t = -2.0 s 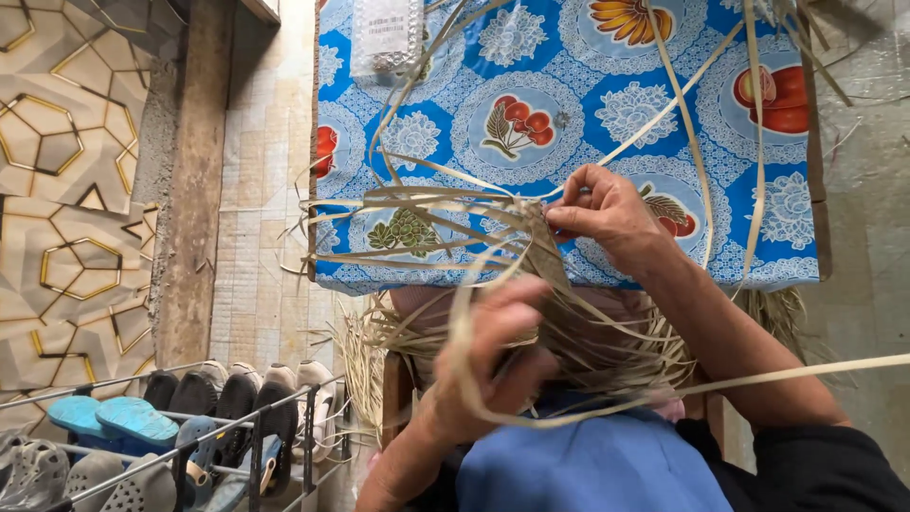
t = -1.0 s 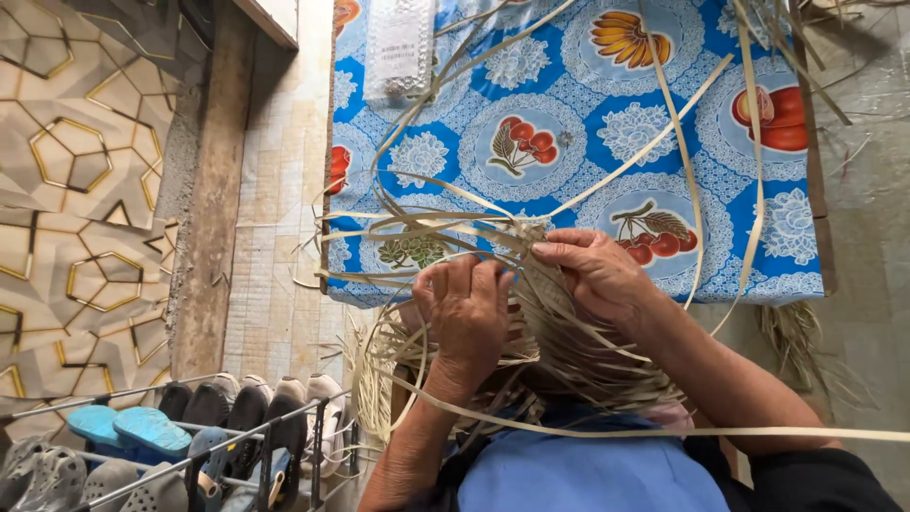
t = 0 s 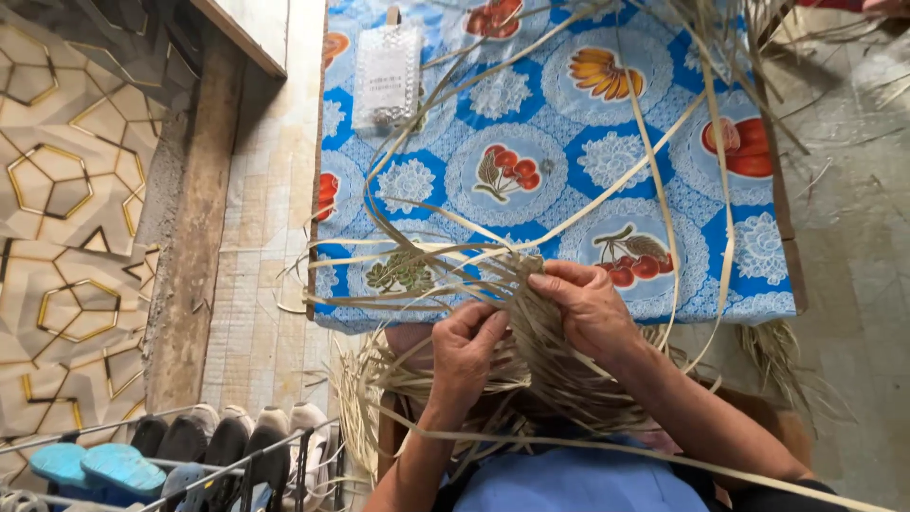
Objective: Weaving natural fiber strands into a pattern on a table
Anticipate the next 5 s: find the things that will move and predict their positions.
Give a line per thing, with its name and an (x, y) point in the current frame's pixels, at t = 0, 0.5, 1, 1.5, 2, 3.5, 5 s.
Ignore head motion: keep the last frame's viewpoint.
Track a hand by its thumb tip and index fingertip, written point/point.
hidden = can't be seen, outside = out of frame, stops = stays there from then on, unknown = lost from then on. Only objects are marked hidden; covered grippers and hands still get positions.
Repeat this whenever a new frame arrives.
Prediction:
right hand: (530, 278)/(534, 271) (518, 300)/(526, 284) (506, 283)/(515, 283) (507, 277)/(516, 277) (510, 274)/(520, 277) (513, 319)/(517, 295) (530, 274)/(542, 257)

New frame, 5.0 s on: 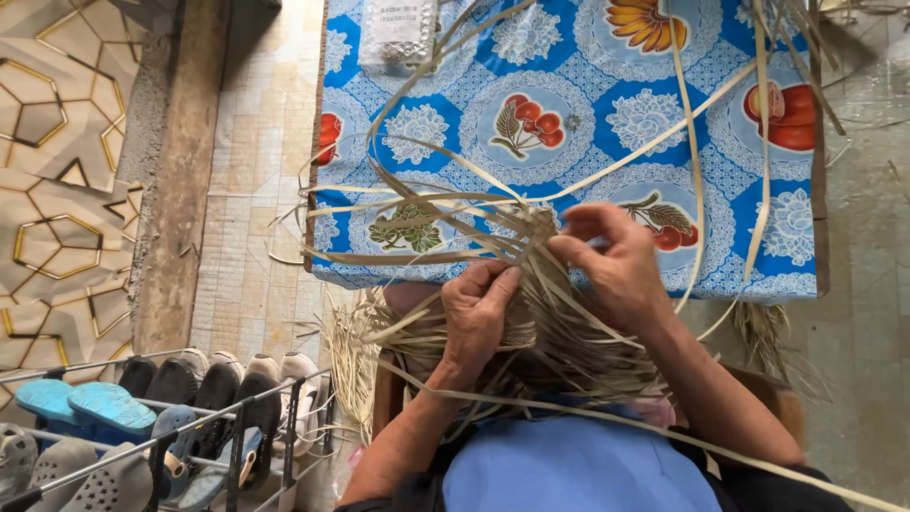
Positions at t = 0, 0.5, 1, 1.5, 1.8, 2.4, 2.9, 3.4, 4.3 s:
left hand: (516, 268)/(518, 274) (514, 260)/(516, 259) (520, 258)/(520, 265) (525, 260)/(527, 268) (538, 266)/(537, 269) (529, 256)/(528, 254) (517, 253)/(522, 261) (511, 245)/(523, 250) (542, 254)/(539, 265)
right hand: (548, 238)/(561, 221) (525, 291)/(522, 279) (560, 266)/(576, 269) (564, 288)/(568, 279) (555, 279)/(566, 280) (550, 265)/(532, 276) (535, 237)/(533, 242) (537, 279)/(544, 267) (555, 286)/(585, 294)

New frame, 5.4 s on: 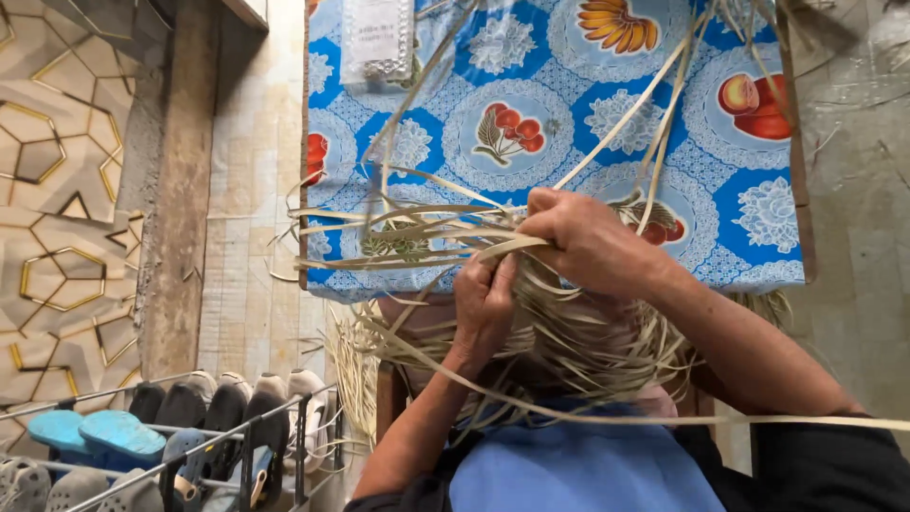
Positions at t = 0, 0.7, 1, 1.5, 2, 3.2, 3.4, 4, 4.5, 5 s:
left hand: (515, 250)/(522, 255) (507, 251)/(511, 264) (506, 247)/(513, 259) (512, 255)/(511, 263) (523, 248)/(523, 244) (507, 240)/(511, 258) (517, 246)/(512, 258) (530, 258)/(530, 259) (476, 224)/(480, 231) (459, 236)/(433, 237)
right hand: (527, 245)/(525, 251) (537, 274)/(545, 279) (553, 255)/(564, 258) (554, 271)/(563, 266) (523, 240)/(513, 251) (533, 272)/(542, 274) (591, 249)/(600, 249) (589, 327)/(554, 308) (611, 316)/(625, 328) (591, 297)/(594, 271)

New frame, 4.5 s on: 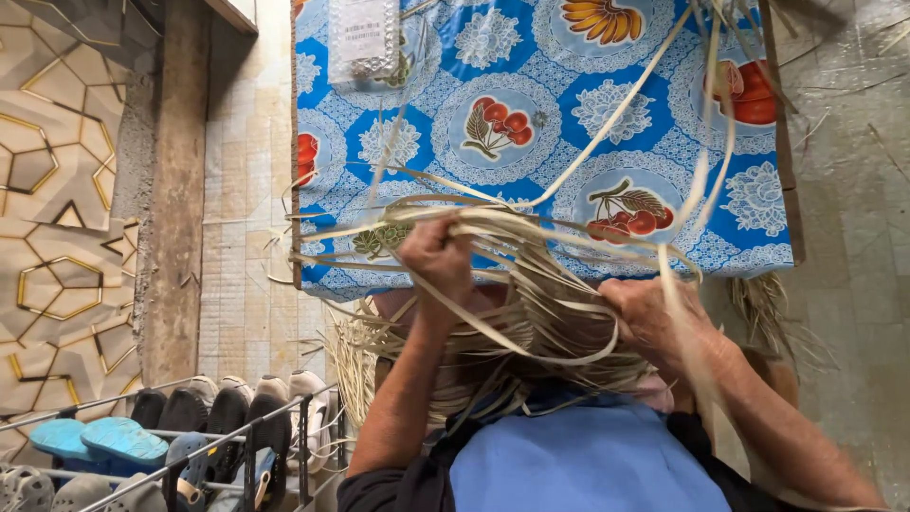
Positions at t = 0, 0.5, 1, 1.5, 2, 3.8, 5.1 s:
left hand: (465, 216)/(469, 223) (448, 229)/(422, 231) (514, 243)/(503, 268) (523, 248)/(514, 268) (510, 254)/(501, 265) (250, 165)/(242, 143) (538, 240)/(518, 248)
right hand: (602, 304)/(617, 316) (581, 286)/(584, 260) (892, 193)/(848, 208) (591, 260)/(614, 240) (540, 246)/(534, 218) (800, 212)/(729, 145) (548, 233)/(541, 194)

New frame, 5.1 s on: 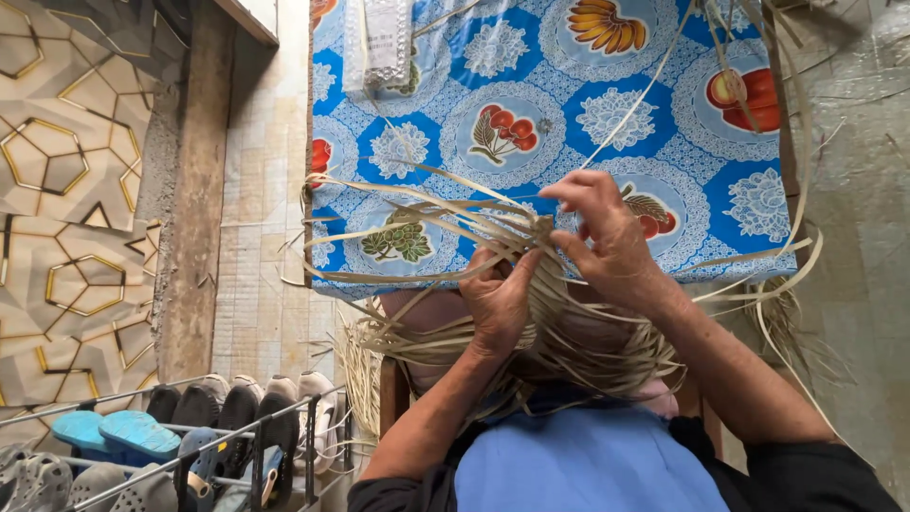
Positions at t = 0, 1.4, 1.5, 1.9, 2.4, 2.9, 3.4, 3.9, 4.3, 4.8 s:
woven palm fiber piece with loose strands: (546, 270) (534, 262) (540, 262) (540, 258) (537, 261) (543, 261) (540, 267) (535, 276) (532, 281) (529, 284)
left hand: (542, 240)/(522, 247) (514, 262)/(510, 239) (515, 263)/(515, 229) (309, 331)/(261, 303) (624, 423)/(633, 417) (583, 297)/(558, 247) (244, 324)/(177, 344) (516, 274)/(495, 266) (512, 265)/(500, 273) (507, 267)/(495, 286)
right hand: (552, 233)/(545, 194) (527, 240)/(524, 236) (529, 239)/(526, 237) (532, 229)/(523, 217) (545, 237)/(527, 213) (540, 242)/(531, 215) (542, 241)/(539, 215) (524, 257)/(521, 227) (507, 252)/(514, 246) (510, 252)/(520, 251)

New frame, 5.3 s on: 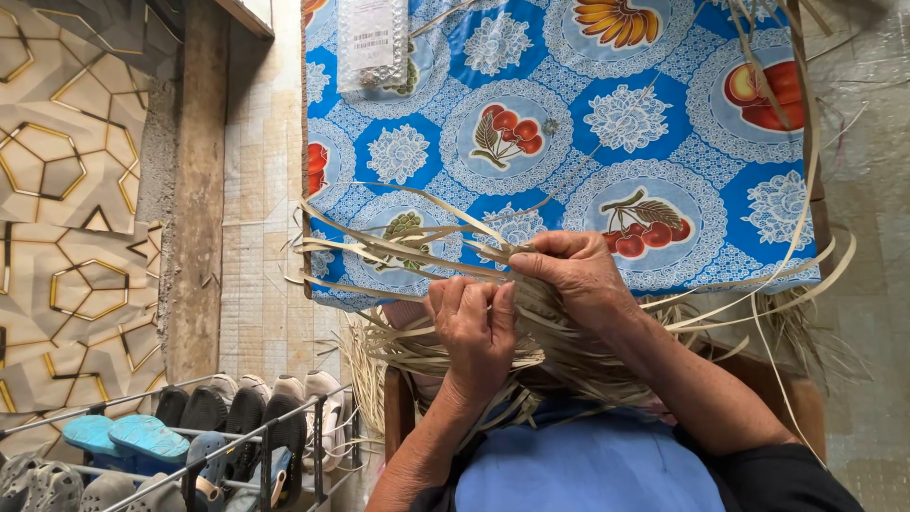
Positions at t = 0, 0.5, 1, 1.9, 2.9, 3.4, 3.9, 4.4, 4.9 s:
left hand: (512, 285)/(499, 305) (497, 285)/(491, 300) (506, 288)/(508, 291) (509, 291)/(510, 291) (510, 284)/(508, 281) (510, 282)/(512, 286) (509, 283)/(518, 296) (509, 270)/(513, 282) (508, 271)/(514, 276)
right hand: (512, 259)/(521, 259) (509, 281)/(514, 260) (503, 287)/(516, 265) (523, 238)/(532, 248) (506, 276)/(518, 267) (519, 249)/(522, 254) (491, 280)/(487, 265) (520, 311)/(531, 311) (538, 289)/(546, 286)

